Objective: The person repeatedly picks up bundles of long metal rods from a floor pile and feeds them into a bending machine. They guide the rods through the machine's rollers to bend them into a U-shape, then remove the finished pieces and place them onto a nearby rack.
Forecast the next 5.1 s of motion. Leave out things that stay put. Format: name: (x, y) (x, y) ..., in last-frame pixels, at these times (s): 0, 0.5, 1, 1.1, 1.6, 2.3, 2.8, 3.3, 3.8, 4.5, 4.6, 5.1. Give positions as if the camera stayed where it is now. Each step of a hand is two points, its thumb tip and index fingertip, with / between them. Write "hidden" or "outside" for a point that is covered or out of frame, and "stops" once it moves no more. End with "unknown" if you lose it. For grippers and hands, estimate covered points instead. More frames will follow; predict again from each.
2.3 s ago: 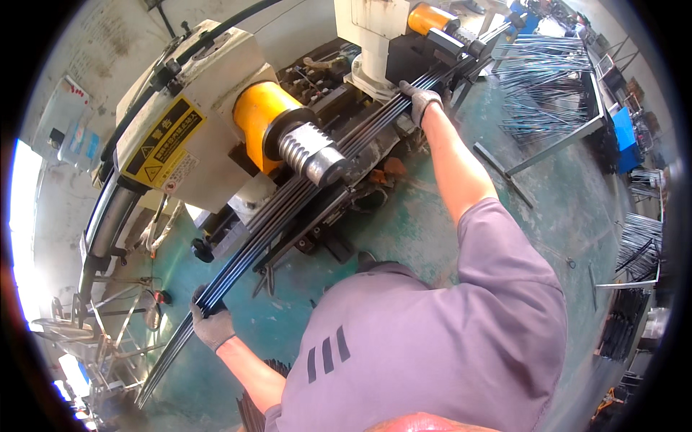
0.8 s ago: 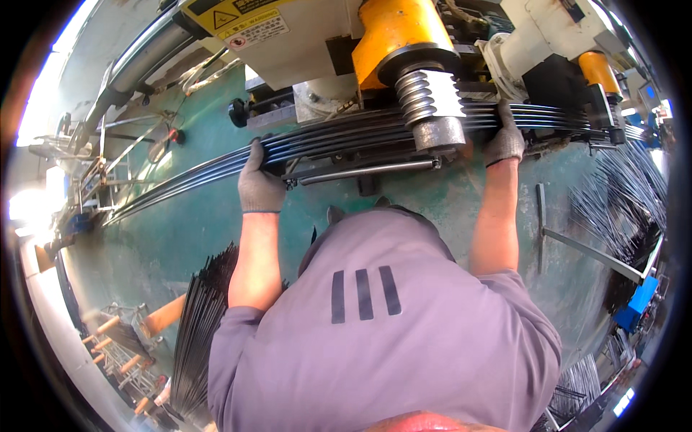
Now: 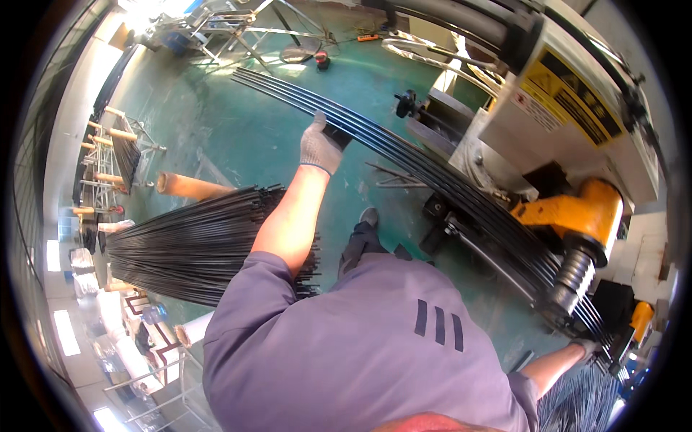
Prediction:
bundle of long dark metal rods: (527, 248) (443, 174) (416, 155) (423, 161) (509, 221) (548, 279) (548, 279) (548, 279) (548, 279) (583, 283) (583, 286) (572, 267)
left hand: (319, 111)/(336, 109) (233, 76)/(239, 74) (240, 73)/(246, 68) (240, 73)/(247, 68) (230, 81)/(245, 76) (394, 223)/(400, 220) (422, 224)/(423, 218) (494, 285)/(490, 276) (465, 263)/(462, 260) (424, 203)/(421, 194) (424, 180)/(420, 174) (516, 99)/(506, 82)
right hand: (604, 332)/(601, 327) (455, 332)/(462, 332) (464, 310)/(468, 309) (461, 297)/(462, 299) (467, 293)/(462, 297) (489, 329)/(482, 332) (499, 341)/(494, 344) (534, 322)/(528, 325) (572, 328)/(569, 318) (614, 316)/(612, 312) (612, 318)/(611, 315) (612, 311)/(610, 308)

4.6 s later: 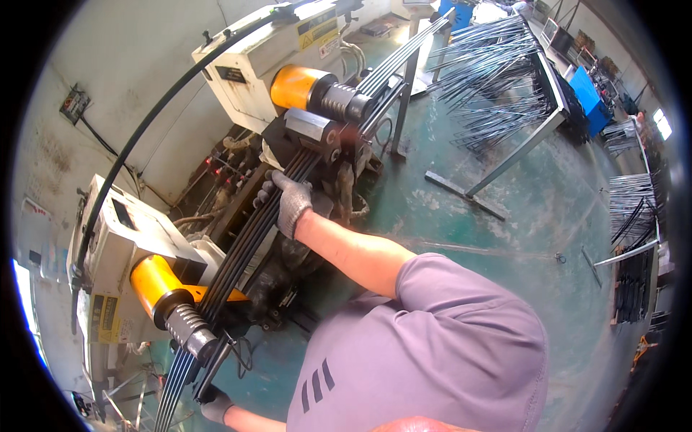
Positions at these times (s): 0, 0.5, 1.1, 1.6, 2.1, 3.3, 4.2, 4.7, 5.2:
bundle of long dark metal rods: (256, 229) (249, 240) (251, 233) (252, 236) (251, 236) (259, 240) (261, 240) (296, 235) (462, 206)
left hand: (203, 387)/(203, 385) (114, 403)/(112, 393) unknown
right hand: (274, 171)/(270, 177) (267, 176)/(264, 181) (266, 178)/(262, 183) (267, 178)/(264, 183) (268, 178)/(264, 183) (274, 186)/(270, 190) (269, 200)/(269, 196) (297, 220)/(297, 210) (483, 166)/(479, 169)

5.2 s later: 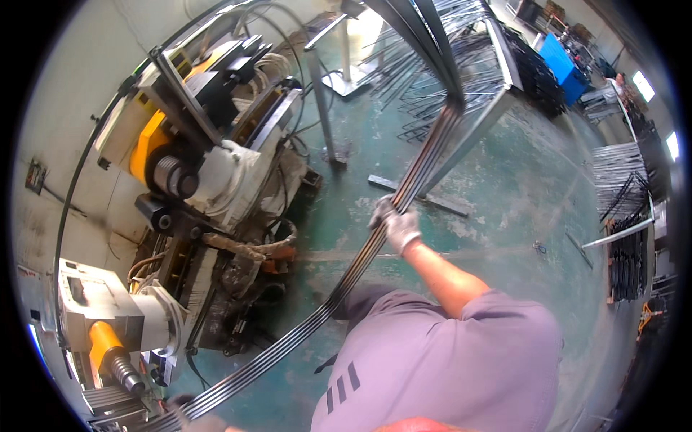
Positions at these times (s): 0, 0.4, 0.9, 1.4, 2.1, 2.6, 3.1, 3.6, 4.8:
bundle of long dark metal rods: (376, 240) (514, 159) (515, 94) hidden hidden hidden hidden hidden hidden
left hand: (205, 393)/(199, 387) (356, 300)/(361, 296) (439, 200)/(433, 196) (444, 247)/(437, 246) (414, 399)/(409, 399) outside outside outside outside
right hand: (382, 199)/(380, 202) (511, 123)/(512, 128) (500, 76)/(502, 79) (487, 109)/(496, 106) (419, 244)/(421, 242) (293, 405)/(282, 396) outside outside outside

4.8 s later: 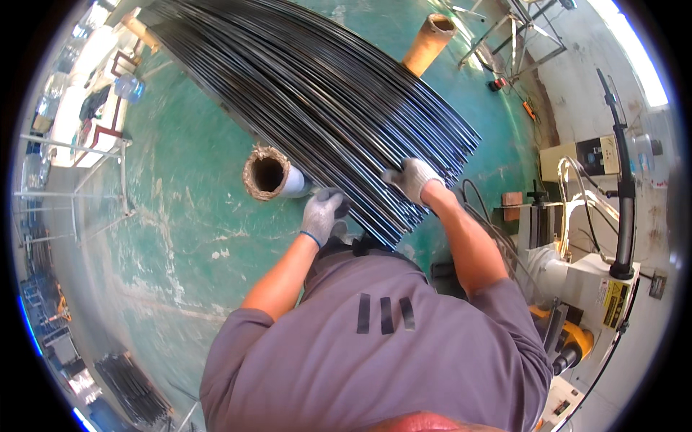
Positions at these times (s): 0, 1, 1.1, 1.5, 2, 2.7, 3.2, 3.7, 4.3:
bundle of long dark metal rods: (297, 97) (423, 309) (435, 324) (489, 365) (532, 367) (557, 363) (544, 371) (537, 363) (534, 358)
left hand: (340, 196)/(343, 193) (381, 208)/(387, 212) (396, 202)/(402, 202) (552, 270)/(554, 273) (577, 311)/(578, 311) (579, 302)/(580, 303) (559, 324)/(557, 329) (566, 231)/(567, 235) (565, 249)/(562, 256)
right hand: (386, 176)/(402, 180) (464, 365)/(465, 368) (466, 379)/(466, 382) (467, 396)/(470, 397) (508, 389)/(509, 384) (558, 389)/(555, 382) (544, 395)/(541, 397) (520, 415)/(520, 413) (518, 403)/(516, 401)

